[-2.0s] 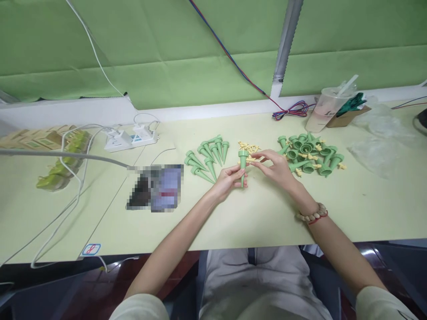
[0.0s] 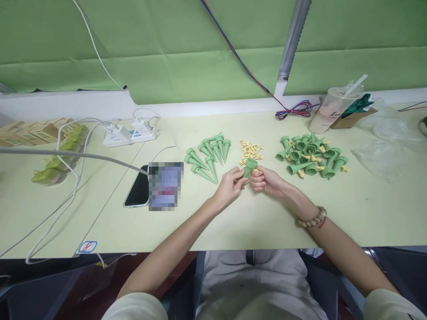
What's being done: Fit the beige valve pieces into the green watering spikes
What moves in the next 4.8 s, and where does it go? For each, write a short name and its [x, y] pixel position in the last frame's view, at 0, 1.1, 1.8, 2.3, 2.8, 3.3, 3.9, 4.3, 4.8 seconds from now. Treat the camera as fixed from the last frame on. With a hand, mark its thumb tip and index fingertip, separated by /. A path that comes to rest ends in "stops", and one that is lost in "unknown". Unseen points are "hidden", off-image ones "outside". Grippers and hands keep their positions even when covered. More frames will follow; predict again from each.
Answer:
green watering spike: [249, 169] [244, 165] [240, 162] [245, 164] [239, 161] [236, 159] [237, 159] [241, 160] [243, 161]
beige valve piece: [254, 173] [250, 167] [257, 158] [254, 163] [256, 158] [256, 154] [257, 155] [249, 161] [251, 162]
left hand: [251, 178]/[249, 184] [248, 173]/[249, 173] [248, 168]/[246, 163] [251, 174]/[250, 169] [247, 168]/[246, 165] [244, 165]/[244, 166] [246, 165]/[245, 165] [249, 167]/[246, 163] [251, 168]/[251, 167]
right hand: [250, 166]/[262, 175] [250, 160]/[252, 175] [259, 161]/[256, 157] [248, 169]/[248, 162] [255, 165]/[254, 155] [258, 157]/[253, 154] [258, 156]/[255, 152] [250, 164]/[247, 162] [250, 164]/[246, 168]

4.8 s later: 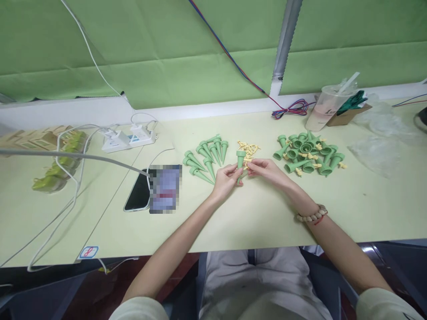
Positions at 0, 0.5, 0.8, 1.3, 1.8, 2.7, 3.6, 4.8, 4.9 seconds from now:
right hand: [247, 164]/[244, 168] [248, 164]/[246, 171] [248, 162]/[247, 160] [252, 159]/[252, 155] [254, 155]/[250, 166] [251, 158]/[256, 172] [250, 158]/[254, 173] stops

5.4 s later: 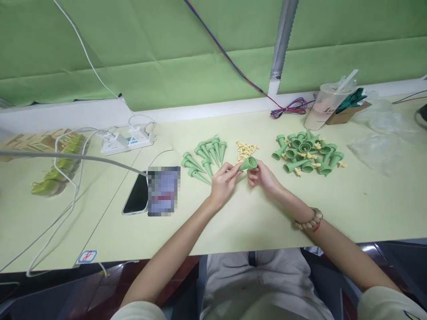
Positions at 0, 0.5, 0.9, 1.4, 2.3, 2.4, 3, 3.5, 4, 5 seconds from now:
green watering spike: [248, 164] [282, 144] [304, 144] hidden hidden hidden hidden hidden hidden hidden
green watering spike: [207, 167] [207, 167] [202, 168] [235, 174] [235, 169] [234, 170] [232, 170] [223, 172] [220, 172] [229, 169]
beige valve piece: hidden hidden hidden hidden [251, 164] [248, 164] [243, 174] [242, 175] [242, 168] [248, 169]
left hand: [240, 172]/[243, 164] [238, 171]/[237, 161] [214, 168]/[212, 156] [239, 172]/[240, 165] [235, 163]/[238, 159] [233, 161]/[238, 162] [230, 160]/[243, 169] [219, 156]/[228, 178] [215, 156]/[225, 178] [234, 163]/[233, 160]
right hand: [251, 155]/[253, 171] [276, 143]/[279, 136] [301, 143]/[304, 137] [250, 165]/[246, 155] [251, 166]/[246, 163] [249, 166]/[245, 163] [240, 178]/[239, 175] [240, 179]/[239, 177] [244, 170]/[242, 170] [249, 160]/[248, 166]

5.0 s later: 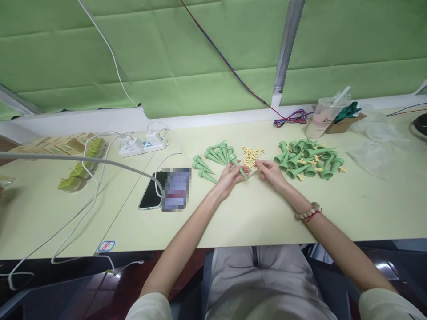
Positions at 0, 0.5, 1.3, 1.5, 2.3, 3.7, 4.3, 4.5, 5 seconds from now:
green watering spike: [238, 167] [242, 167] [245, 169] [246, 169] [245, 167] [249, 173] [249, 165] [242, 165] [250, 171]
left hand: [241, 164]/[241, 162] [251, 172]/[249, 162] [252, 177]/[248, 177] [250, 177]/[247, 180] [250, 173]/[251, 171] [255, 177]/[253, 181] [247, 172]/[250, 165] [248, 170]/[251, 168] [254, 178]/[256, 180]
right hand: [255, 161]/[254, 167] [254, 164]/[250, 160] [252, 168]/[251, 167] [252, 170]/[250, 170] [252, 168]/[254, 176] [255, 163]/[257, 178] [256, 160]/[254, 175] [251, 168]/[251, 169] [253, 168]/[257, 181]

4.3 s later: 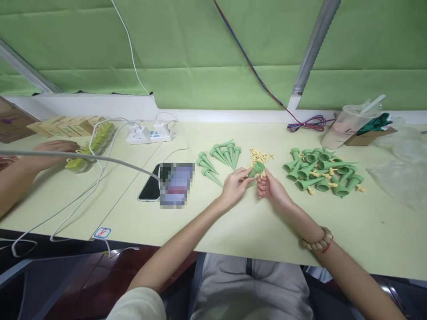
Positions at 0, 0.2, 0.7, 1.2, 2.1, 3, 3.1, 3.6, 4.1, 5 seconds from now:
left hand: [253, 177]/[257, 170] [255, 175]/[257, 173] [259, 185]/[261, 186] [257, 179]/[260, 180] [257, 176]/[262, 177] [255, 175]/[259, 172] [255, 173]/[258, 174] [259, 179]/[261, 181] [256, 178]/[259, 174] [253, 171]/[257, 177]
right hand: [264, 166]/[260, 181] [258, 174]/[258, 174] [260, 174]/[262, 188] [263, 166]/[266, 186] [262, 173]/[262, 177] [263, 168]/[261, 176] [262, 170]/[259, 169] [264, 171]/[262, 174] [267, 162]/[268, 180] [262, 175]/[256, 175]

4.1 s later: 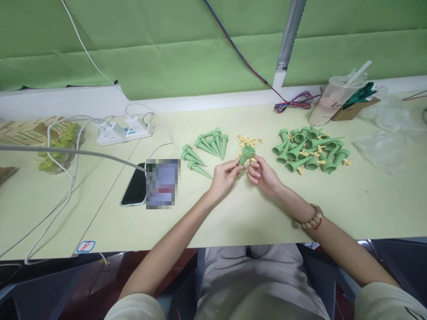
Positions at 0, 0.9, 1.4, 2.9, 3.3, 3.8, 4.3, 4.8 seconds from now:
left hand: [245, 167]/[248, 162] [241, 159]/[246, 165] [247, 164]/[249, 161] [246, 162]/[250, 163] [248, 165]/[248, 171] [246, 161]/[247, 168] [249, 164]/[248, 176] [249, 166]/[252, 163]
right hand: [254, 149]/[258, 168] [250, 163]/[245, 163] [251, 153]/[254, 167] [251, 158]/[249, 166] [249, 156]/[251, 170] [247, 160]/[247, 164] [251, 155]/[255, 169] [255, 152]/[256, 173]

